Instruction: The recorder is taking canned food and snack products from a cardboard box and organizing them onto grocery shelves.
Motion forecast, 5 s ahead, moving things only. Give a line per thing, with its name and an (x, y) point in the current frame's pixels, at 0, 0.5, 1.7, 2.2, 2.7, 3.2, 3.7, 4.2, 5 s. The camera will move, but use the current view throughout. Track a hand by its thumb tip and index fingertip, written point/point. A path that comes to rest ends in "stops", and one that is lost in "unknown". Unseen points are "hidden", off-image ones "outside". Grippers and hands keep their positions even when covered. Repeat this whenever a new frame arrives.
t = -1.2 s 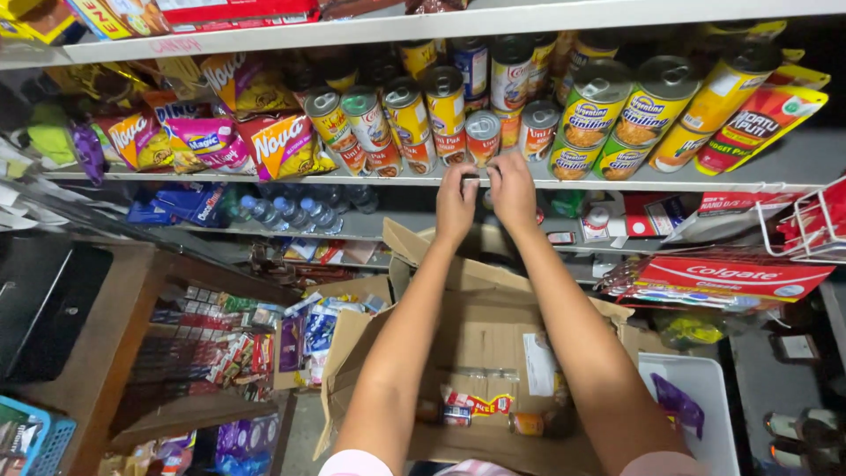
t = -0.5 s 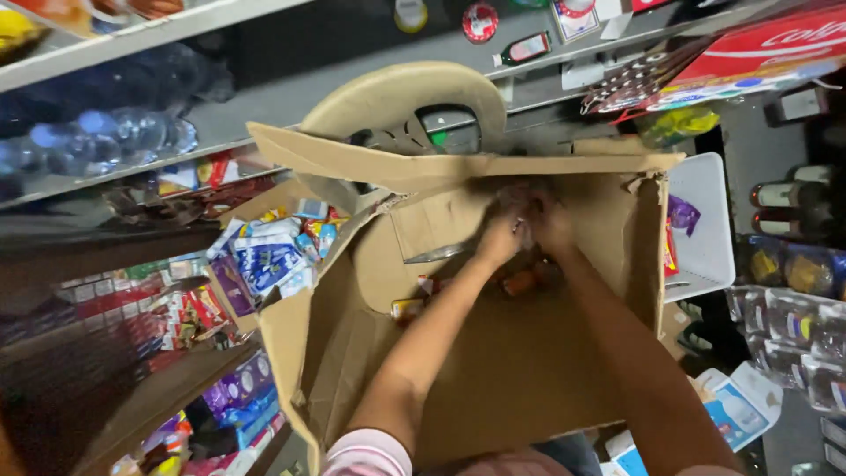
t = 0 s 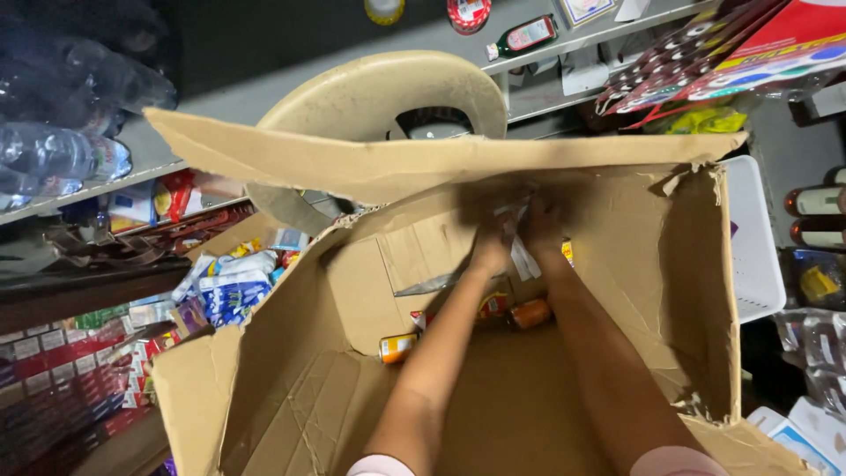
red Uni-Pak can: (520, 218) (498, 226) outside outside stops
red Uni-Pak can: (595, 342) (595, 342) hidden hidden hidden (584, 260) (567, 246) (534, 218) hidden
left hand: (508, 230)/(513, 206) (501, 254)/(498, 214) outside outside (588, 218)/(584, 203) (551, 257)/(546, 246) (535, 260)/(533, 249) (529, 218)/(510, 178) outside
right hand: (514, 212)/(534, 192) (495, 247)/(488, 210) outside outside (591, 211)/(586, 212) (548, 248)/(545, 247) (535, 256)/(537, 241) (513, 198)/(517, 162) outside

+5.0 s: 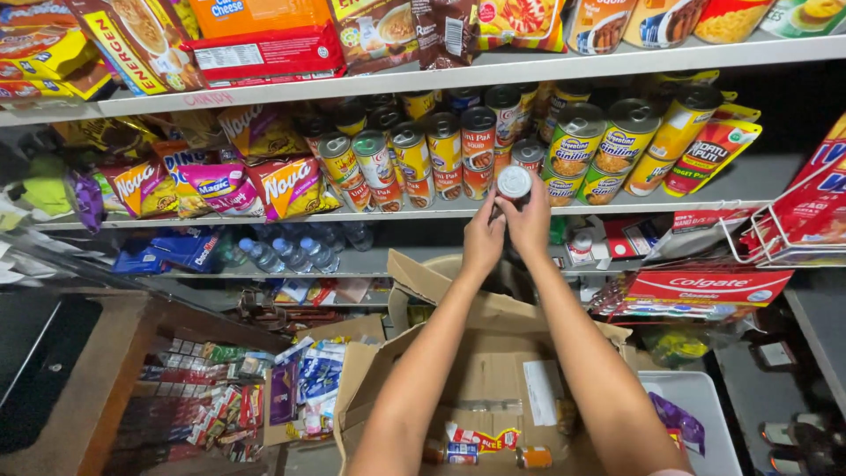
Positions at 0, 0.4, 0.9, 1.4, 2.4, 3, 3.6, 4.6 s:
blue-labeled can: (461, 454) (461, 454) (461, 454) (461, 454) (461, 418) (505, 286) (542, 144) (563, 104)
left hand: (500, 218)/(491, 188) (501, 222)/(490, 193) (522, 273)/(527, 261) (515, 397)/(521, 393) (469, 446)/(459, 419) (495, 292)/(490, 273) (529, 176)/(527, 159) (535, 162)/(540, 137)
right hand: (499, 200)/(529, 169) (507, 204)/(515, 200) (522, 312)/(519, 311) (507, 408)/(501, 400) (452, 409)/(448, 404) (511, 294)/(510, 277) (528, 163)/(561, 137) (522, 174)/(544, 142)

